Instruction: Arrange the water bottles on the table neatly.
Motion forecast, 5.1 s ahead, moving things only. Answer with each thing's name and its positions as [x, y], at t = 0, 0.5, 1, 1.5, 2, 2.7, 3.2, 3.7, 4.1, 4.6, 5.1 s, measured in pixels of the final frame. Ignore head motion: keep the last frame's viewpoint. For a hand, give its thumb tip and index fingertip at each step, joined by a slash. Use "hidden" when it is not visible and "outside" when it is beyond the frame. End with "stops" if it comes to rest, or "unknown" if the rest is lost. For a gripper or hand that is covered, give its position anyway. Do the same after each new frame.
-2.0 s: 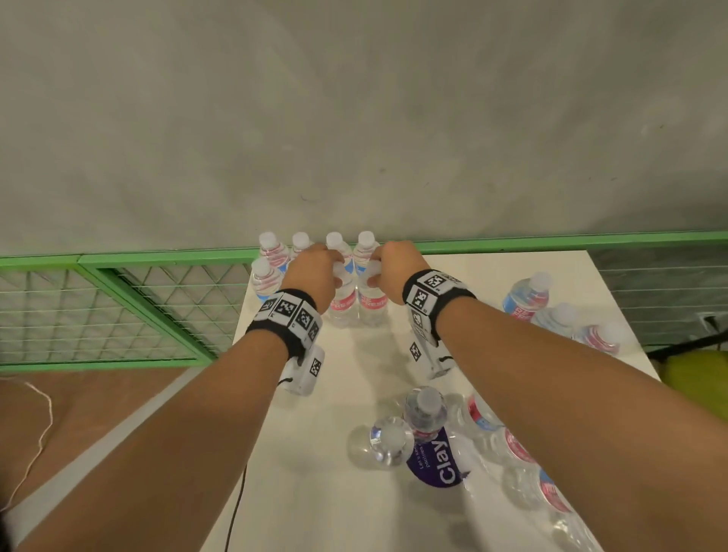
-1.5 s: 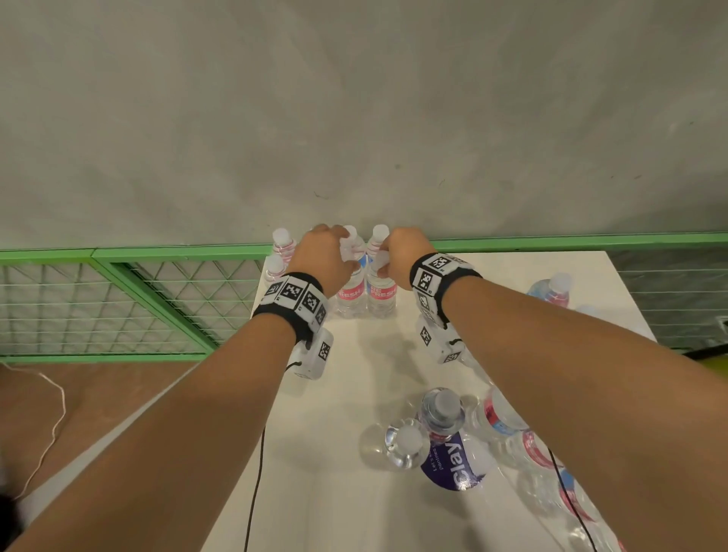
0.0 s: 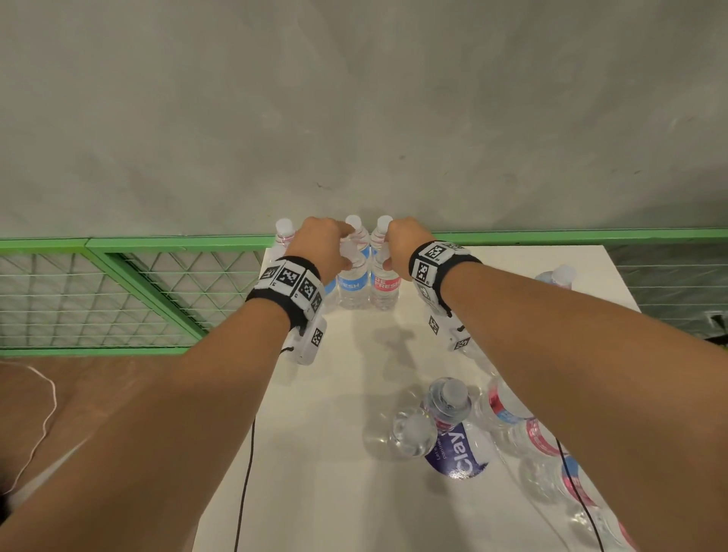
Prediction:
small water bottle: [407, 432] [407, 432] [407, 432] [407, 432] [407, 432] [407, 432] [407, 432] [407, 432] [420, 427] [406, 330] [438, 272]
small water bottle: [446, 402] [446, 402] [446, 402] [446, 402] [446, 402] [446, 402] [446, 402] [446, 402] [447, 415] [446, 313] [470, 270]

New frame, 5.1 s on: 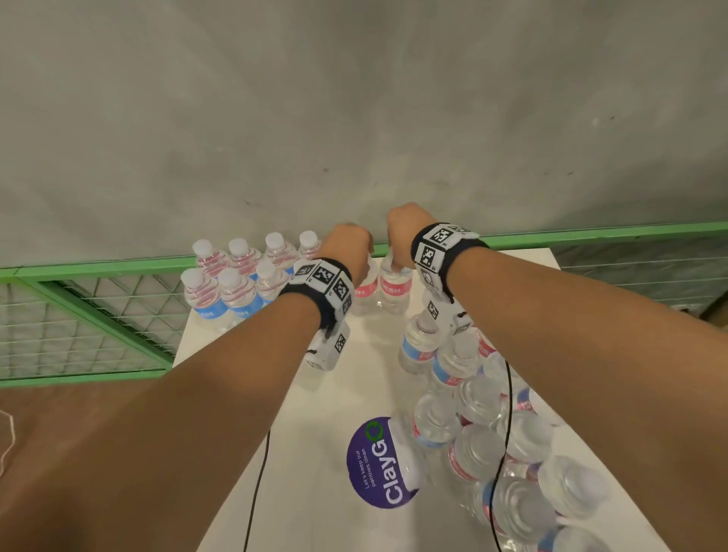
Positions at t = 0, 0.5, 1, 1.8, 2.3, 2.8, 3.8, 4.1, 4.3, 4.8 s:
small water bottle: [365, 287] [352, 272] [350, 272] [349, 261] stops
small water bottle: [395, 283] [387, 270] [386, 272] [386, 273] hidden hidden [378, 257] stops
left hand: [362, 259]/[369, 246] [350, 241]/[351, 223] [357, 246]/[353, 224] [351, 247]/[344, 222] unknown
right hand: [390, 269]/[400, 251] [386, 250]/[393, 239] [387, 250]/[388, 239] [388, 243]/[388, 232] unknown

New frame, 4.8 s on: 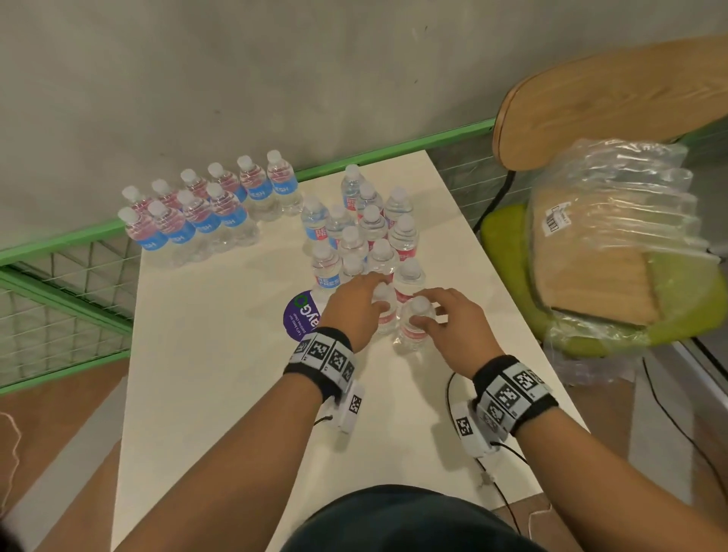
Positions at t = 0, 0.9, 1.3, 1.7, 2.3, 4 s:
small water bottle: [383, 307] [243, 270] [263, 228] [264, 212] [257, 209] [256, 206]
small water bottle: [415, 322] [274, 259] [286, 218] [283, 206] [282, 203] hidden
left hand: [386, 305]/[388, 284] [234, 261]/[230, 247] [255, 213]/[250, 197] [247, 192]/[245, 180] [252, 179]/[239, 176] unknown
right hand: [414, 319]/[415, 297] [263, 246]/[267, 238] [271, 191]/[275, 180] [270, 185]/[272, 169] [271, 176]/[269, 160] unknown

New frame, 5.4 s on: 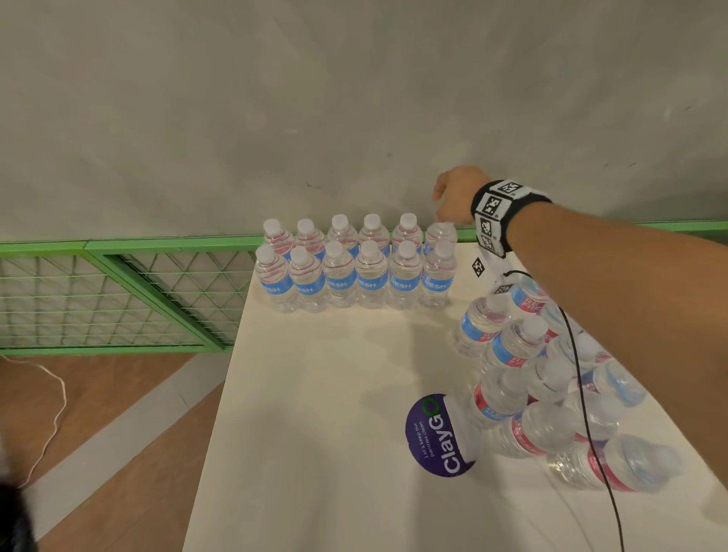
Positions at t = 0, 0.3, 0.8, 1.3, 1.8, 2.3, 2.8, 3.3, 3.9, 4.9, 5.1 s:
small water bottle: [535, 430] [535, 430] [535, 430] [535, 430] [546, 438] [430, 503] [257, 418] [263, 328] [262, 316] [270, 309] [273, 310]
small water bottle: [620, 463] [620, 463] [620, 463] [620, 463] [626, 477] [550, 536] [324, 413] [298, 323] [304, 308] stops

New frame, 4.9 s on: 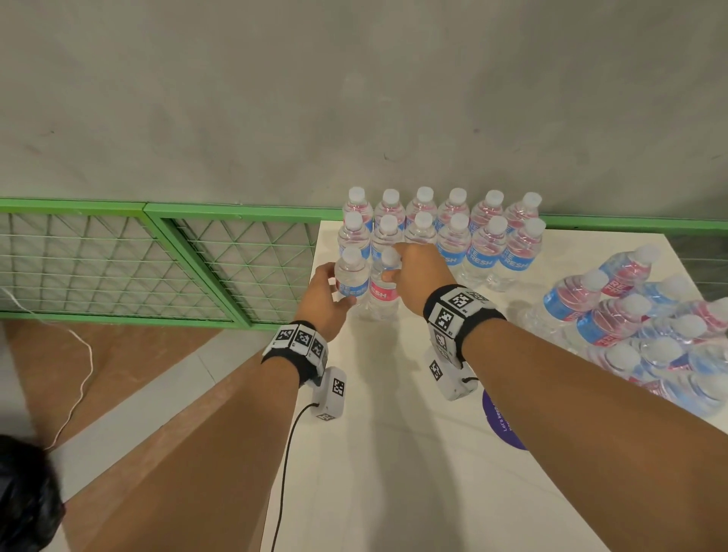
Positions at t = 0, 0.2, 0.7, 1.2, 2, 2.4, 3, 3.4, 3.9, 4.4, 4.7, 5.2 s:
small water bottle: [614, 360] [614, 360] [614, 360] [614, 360] [614, 360] [614, 360] [607, 377] [581, 384] [444, 323] [440, 299] [433, 289] [436, 281]
small water bottle: [690, 393] [690, 393] [690, 393] [690, 393] [690, 393] [690, 393] [685, 399] [701, 433] [492, 332] [473, 285] stops
left hand: [351, 298]/[337, 269] [357, 305]/[337, 282] [358, 299]/[342, 279] [354, 299]/[339, 277] [358, 309]/[322, 274] [458, 410]/[467, 381] [613, 401]/[579, 355] [577, 401]/[549, 367] [462, 339]/[423, 311] [440, 325]/[423, 302] [440, 319]/[415, 300] [442, 311]/[413, 292]
right hand: [391, 269]/[392, 257] [384, 270]/[398, 265] [388, 285]/[381, 251] [394, 285]/[384, 248] [402, 293]/[423, 236] [627, 467]/[631, 433] [684, 415]/[715, 376] [714, 446]/outside [498, 343]/[499, 309] [473, 293]/[474, 258] stops

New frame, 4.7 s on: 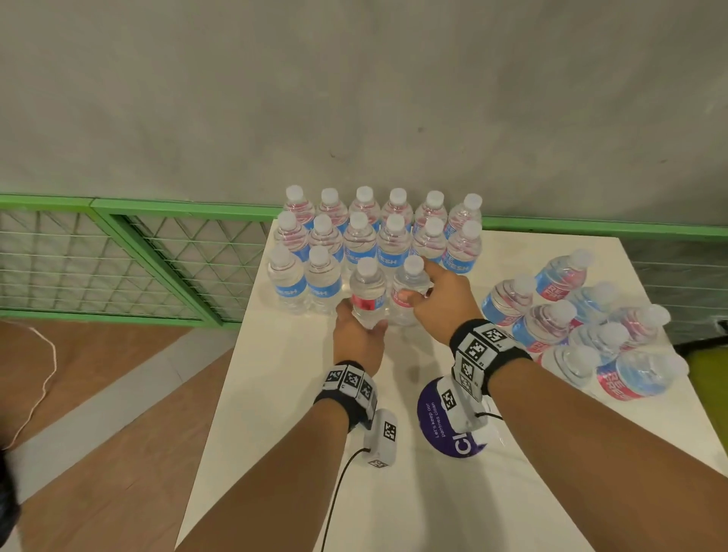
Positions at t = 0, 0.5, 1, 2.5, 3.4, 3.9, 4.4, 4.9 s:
small water bottle: [367, 291] [371, 284] [370, 282] [361, 280] [361, 280] [360, 273] stops
small water bottle: [409, 289] [409, 288] [409, 288] [393, 283] [396, 279] [408, 267] stops
small water bottle: [569, 364] [569, 364] [569, 364] [569, 364] [569, 364] [569, 364] [584, 373] [493, 364]
small water bottle: [640, 374] [640, 374] [640, 374] [640, 374] [640, 374] [639, 378] [638, 381] [567, 400]
left hand: [379, 322]/[355, 302] [381, 314]/[354, 294] [369, 331]/[353, 318] [355, 253]/[360, 229] [358, 251]/[363, 246] [475, 324]/[494, 299] [595, 373]/[588, 342] [509, 338]/[488, 325]
right hand: [403, 293]/[409, 257] [403, 294]/[408, 257] [403, 293]/[411, 256] [402, 263]/[391, 245] [392, 264]/[401, 241] [616, 380]/[622, 358] [661, 385]/[671, 347] [585, 397]/[582, 374]

